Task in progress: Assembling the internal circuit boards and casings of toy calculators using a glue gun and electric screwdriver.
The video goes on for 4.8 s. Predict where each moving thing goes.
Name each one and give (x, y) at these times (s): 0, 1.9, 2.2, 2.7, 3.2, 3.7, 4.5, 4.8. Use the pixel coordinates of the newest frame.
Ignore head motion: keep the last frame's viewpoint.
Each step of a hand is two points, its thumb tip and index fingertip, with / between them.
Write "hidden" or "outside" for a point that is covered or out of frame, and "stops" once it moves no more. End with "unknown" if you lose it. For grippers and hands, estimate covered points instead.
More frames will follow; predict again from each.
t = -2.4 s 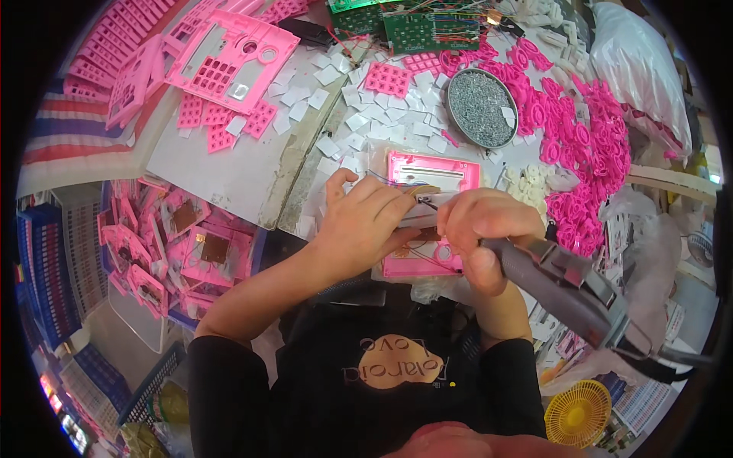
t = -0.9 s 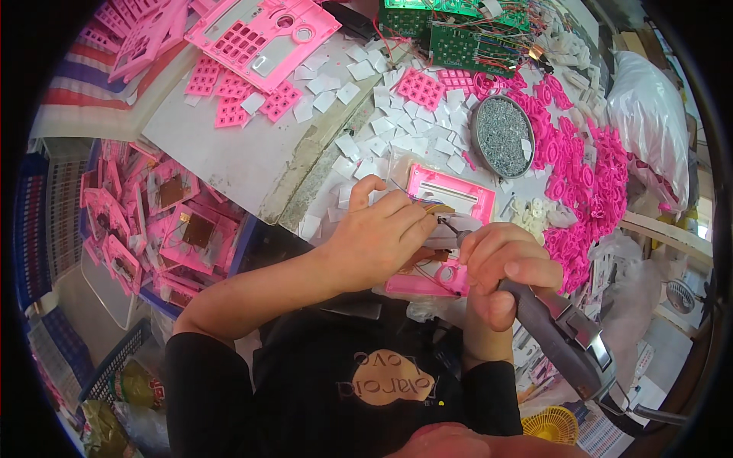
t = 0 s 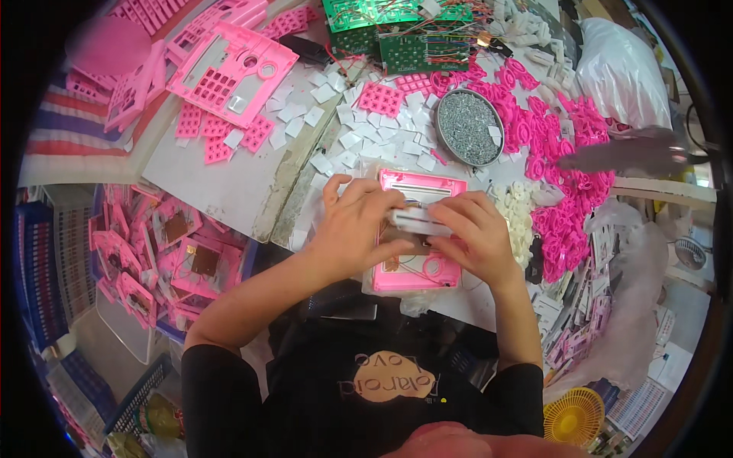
grey electric screwdriver: (624, 155) (610, 138) (597, 178) (616, 263) (605, 295) (561, 194) (640, 149) (640, 149)
pink casing with wired board: (419, 235) (419, 235) (419, 235) (419, 235) (419, 235) (419, 235) (219, 233) (133, 246)
white plastic roller housing: (419, 221) (443, 199) (443, 199) (443, 199) (443, 199) (317, 204) (159, 225) hidden
left hand: (401, 244)/(397, 203) (446, 124)/(443, 123) (452, 129)/(445, 127) (440, 241)/(442, 230) (431, 251)/(439, 244) (426, 208)/(435, 198) (179, 227)/(156, 213) (148, 265)/(144, 271)
right hand: (435, 236)/(432, 207) (590, 139)/(592, 96) (550, 169)/(558, 143) (577, 252)/(587, 226) (562, 294)/(565, 262) (501, 172)/(513, 166) (588, 223)/(607, 199) (542, 241)/(556, 213)

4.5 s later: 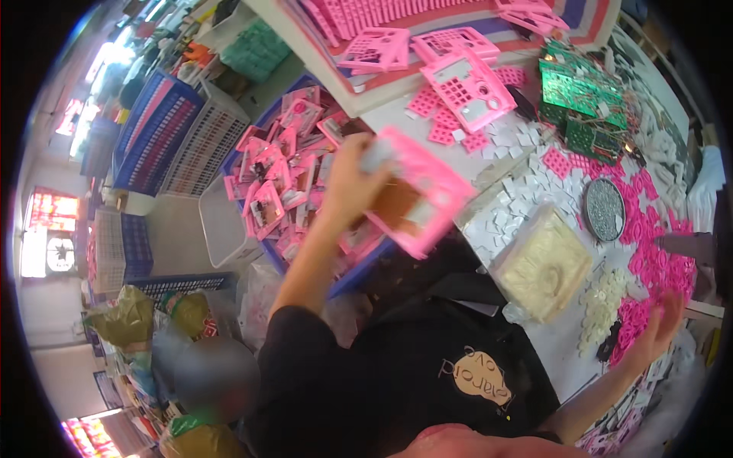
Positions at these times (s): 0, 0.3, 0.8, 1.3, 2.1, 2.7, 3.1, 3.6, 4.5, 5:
pink casing with wired board: (410, 191) (287, 172) (293, 166) hidden hidden hidden hidden hidden hidden hidden
magenta dial knob: hidden hidden hidden hidden hidden hidden hidden (563, 293) (546, 278) (556, 278)
left hand: (386, 168)/(368, 148) (294, 193)/(284, 196) (371, 283)/(359, 270) (381, 218)/(377, 205) (459, 164)/(454, 156) (459, 97)/(449, 95) (414, 87)/(391, 78) (552, 293)/(555, 287) (514, 288)/(542, 272) (429, 70)/(423, 73)
right hand: (659, 302)/(677, 288) (625, 304)/(640, 284) (570, 366)/(576, 359) (424, 255)/(429, 236) (562, 327)/(566, 312) (631, 287)/(632, 284) (627, 232)/(635, 218) (548, 316)/(577, 300) (551, 271)/(556, 275) (563, 281)/(575, 271)

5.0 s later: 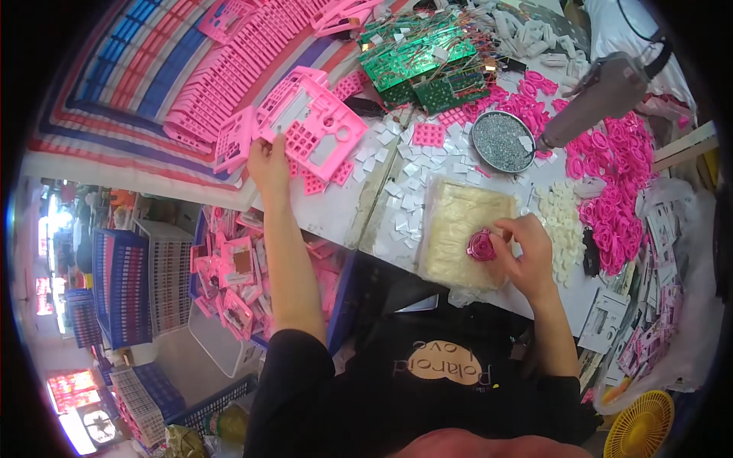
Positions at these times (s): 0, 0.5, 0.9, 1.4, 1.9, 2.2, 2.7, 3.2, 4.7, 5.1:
grey electric screwdriver: (593, 101) (593, 101) (593, 101) (593, 101) (593, 101) (593, 101) (593, 101) (593, 101) (612, 252) (588, 241)
pink calculator casing: (315, 128) (468, 250) (470, 234) stops
small white gear: hidden hidden hidden (527, 205) (504, 238) (485, 262) hidden hidden hidden (485, 245)
left hand: (278, 133)/(276, 137) (438, 264)/(430, 217) (442, 241)/(441, 201) (455, 277)/(466, 261) (461, 243)/(463, 236) (475, 275)/(474, 267) (461, 264)/(467, 246) (461, 266)/(467, 249) (490, 259)/(491, 255) (475, 250)/(474, 224)
right hand: (492, 243)/(500, 226) (491, 273)/(508, 226) (485, 254)/(495, 225) (527, 219)/(527, 205) (522, 229)/(523, 217) (490, 267)/(493, 261) (489, 241)/(492, 232) (489, 242)/(494, 233) (565, 261)/(562, 223) (538, 244)/(542, 217)

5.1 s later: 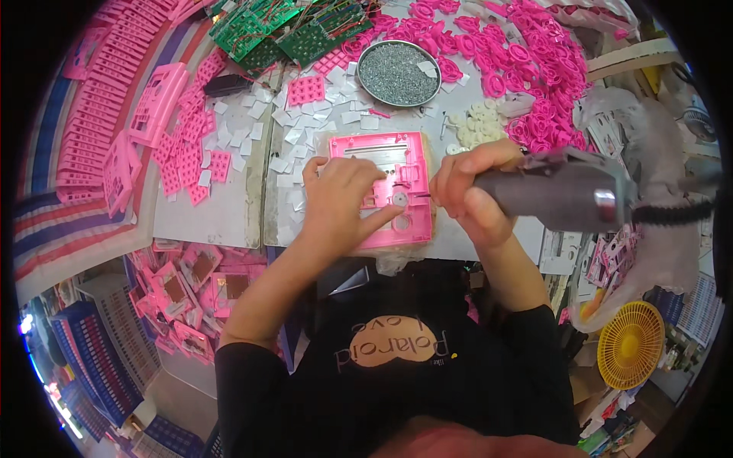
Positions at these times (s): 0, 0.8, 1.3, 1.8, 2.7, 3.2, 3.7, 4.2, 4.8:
grey electric screwdriver: (541, 192) (464, 202) (549, 94) (570, 45) stops
pink button keypad: (219, 166) (219, 166) (211, 160) (368, 241) hidden hidden (356, 194) stops
green and brown wired circuit board: hidden hidden (251, 17) (251, 17) (251, 17) (265, 11) (223, 3) (323, 223) (290, 211)
left hand: (391, 208)/(381, 180) (391, 225)/(395, 208) (216, 165)/(211, 162) (351, 236)/(359, 222) (257, 96)/(249, 98) (250, 28)/(234, 45) (233, 6)/(222, 19) (311, 219)/(274, 180) (307, 197)/(304, 175)
right hand: (465, 199)/(464, 161) (396, 202)/(403, 189) (506, 104)/(527, 73) (358, 241)/(358, 220) (362, 262)/(350, 191) (366, 258)/(349, 190) (366, 250)/(350, 186) (352, 158)/(346, 153) (407, 182)/(401, 175)

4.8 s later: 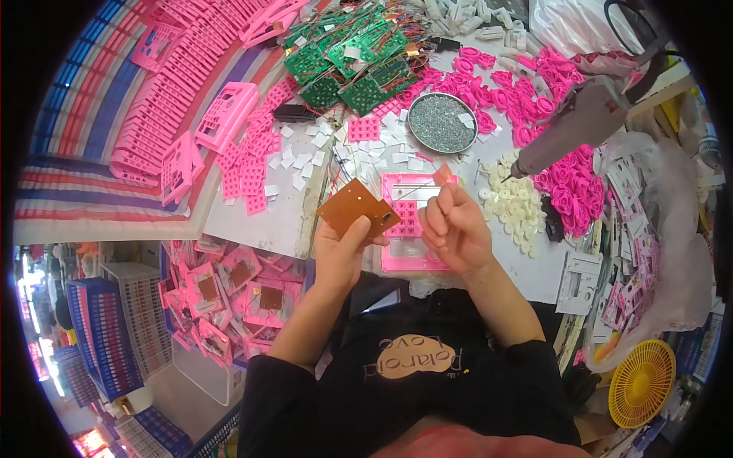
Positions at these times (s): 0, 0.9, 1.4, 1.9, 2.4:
green and brown wired circuit board: (359, 213) (349, 244) (361, 258) (414, 281) (408, 218)
left hand: (361, 216)/(360, 198) (359, 245)/(359, 218) (365, 261)/(378, 250) (400, 292)/(410, 282) (392, 298)/(398, 278)
right hand: (444, 211)/(440, 204) (389, 190)/(382, 209) (508, 286)/(507, 264) (464, 258)/(464, 247) (421, 219)/(413, 204)

